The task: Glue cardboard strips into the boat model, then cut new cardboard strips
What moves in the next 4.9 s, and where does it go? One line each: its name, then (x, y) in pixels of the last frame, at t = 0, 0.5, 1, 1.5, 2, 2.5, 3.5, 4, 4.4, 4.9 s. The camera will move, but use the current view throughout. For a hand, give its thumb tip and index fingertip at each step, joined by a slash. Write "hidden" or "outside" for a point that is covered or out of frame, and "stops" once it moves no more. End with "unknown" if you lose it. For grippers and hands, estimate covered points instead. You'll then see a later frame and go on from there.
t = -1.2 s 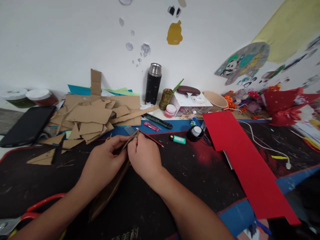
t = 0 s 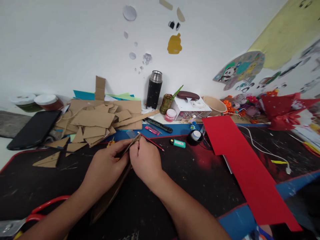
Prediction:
cardboard boat model: (116, 186) (116, 186) (117, 184) (120, 181) (121, 178) (121, 179) (117, 183) (116, 182) stops
left hand: (131, 150)/(137, 142) (130, 150)/(138, 140) (129, 151)/(138, 141) (128, 151)/(139, 140) (128, 151)/(139, 140) (129, 151)/(139, 141) (133, 152)/(142, 139) (133, 156)/(142, 140) stops

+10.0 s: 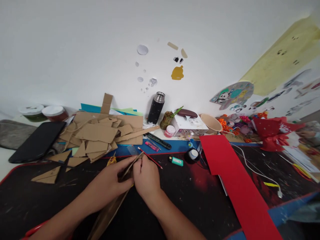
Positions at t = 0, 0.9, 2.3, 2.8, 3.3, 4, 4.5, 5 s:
cardboard boat model: (115, 202) (116, 203) (117, 201) (116, 202) (116, 203) (115, 206) (107, 202) (104, 196)
left hand: (135, 178)/(143, 157) (136, 177)/(144, 156) (137, 178)/(144, 158) (137, 178)/(144, 158) (134, 178)/(143, 158) (132, 183)/(140, 156) (128, 179)/(138, 156) (126, 172)/(132, 149)
right hand: (140, 161)/(136, 163) (139, 161)/(136, 163) (140, 161)/(137, 162) (140, 161)/(136, 162) (139, 161)/(135, 163) (138, 160)/(134, 163) (128, 163)/(130, 161) (139, 147)/(135, 159)

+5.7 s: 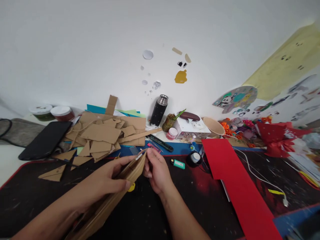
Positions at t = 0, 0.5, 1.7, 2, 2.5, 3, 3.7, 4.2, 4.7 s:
cardboard boat model: (110, 201) (104, 202) (56, 195) (66, 181) (72, 187) (71, 190) (82, 188) (82, 194) (83, 188)
yellow hot glue gun: (131, 187) (131, 187) (115, 174) (131, 160) (140, 156) (151, 150) (152, 151) (156, 149) (157, 149)
left hand: (134, 182)/(144, 158) (126, 181)/(140, 158) (91, 164)/(105, 126) (97, 163)/(109, 129) (104, 161)/(113, 135) (101, 162)/(111, 134) (108, 167)/(120, 140) (105, 172)/(119, 146) (107, 165)/(117, 138)
right hand: (148, 148)/(145, 158) (144, 149)/(141, 158) (117, 182)/(120, 175) (131, 161)/(130, 163) (136, 156)/(134, 161) (148, 150)/(145, 157) (156, 149)/(143, 158) (159, 147)/(147, 159) (158, 148)/(147, 162)

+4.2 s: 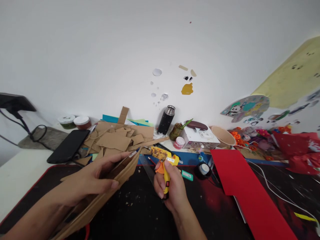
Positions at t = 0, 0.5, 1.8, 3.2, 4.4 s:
cardboard boat model: (98, 198) (98, 193) (111, 193) stops
yellow hot glue gun: (165, 159) (165, 159) (158, 165) stops
left hand: (118, 179)/(130, 154) (119, 171)/(128, 146) (132, 175)/(135, 152) stops
right hand: (167, 158)/(155, 169) (166, 158)/(155, 171) (151, 169)/(149, 182) (151, 169)/(149, 179) (150, 168)/(149, 174)

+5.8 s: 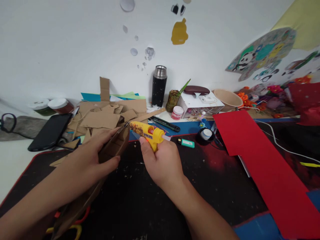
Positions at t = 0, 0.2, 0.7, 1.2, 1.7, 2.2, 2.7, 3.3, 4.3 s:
left hand: (119, 153)/(123, 131) (120, 153)/(123, 131) (121, 153)/(127, 131) (119, 151)/(123, 129) (121, 152)/(122, 129) (120, 152)/(123, 130) (117, 150)/(121, 126) (112, 151)/(121, 125) (115, 152)/(122, 126)
right hand: (140, 138)/(142, 145) (140, 138)/(142, 144) (142, 136)/(144, 149) (142, 137)/(143, 147) (141, 137)/(142, 146) (143, 136)/(144, 147) (142, 137)/(144, 150) (140, 138)/(144, 155) (138, 140)/(145, 158)

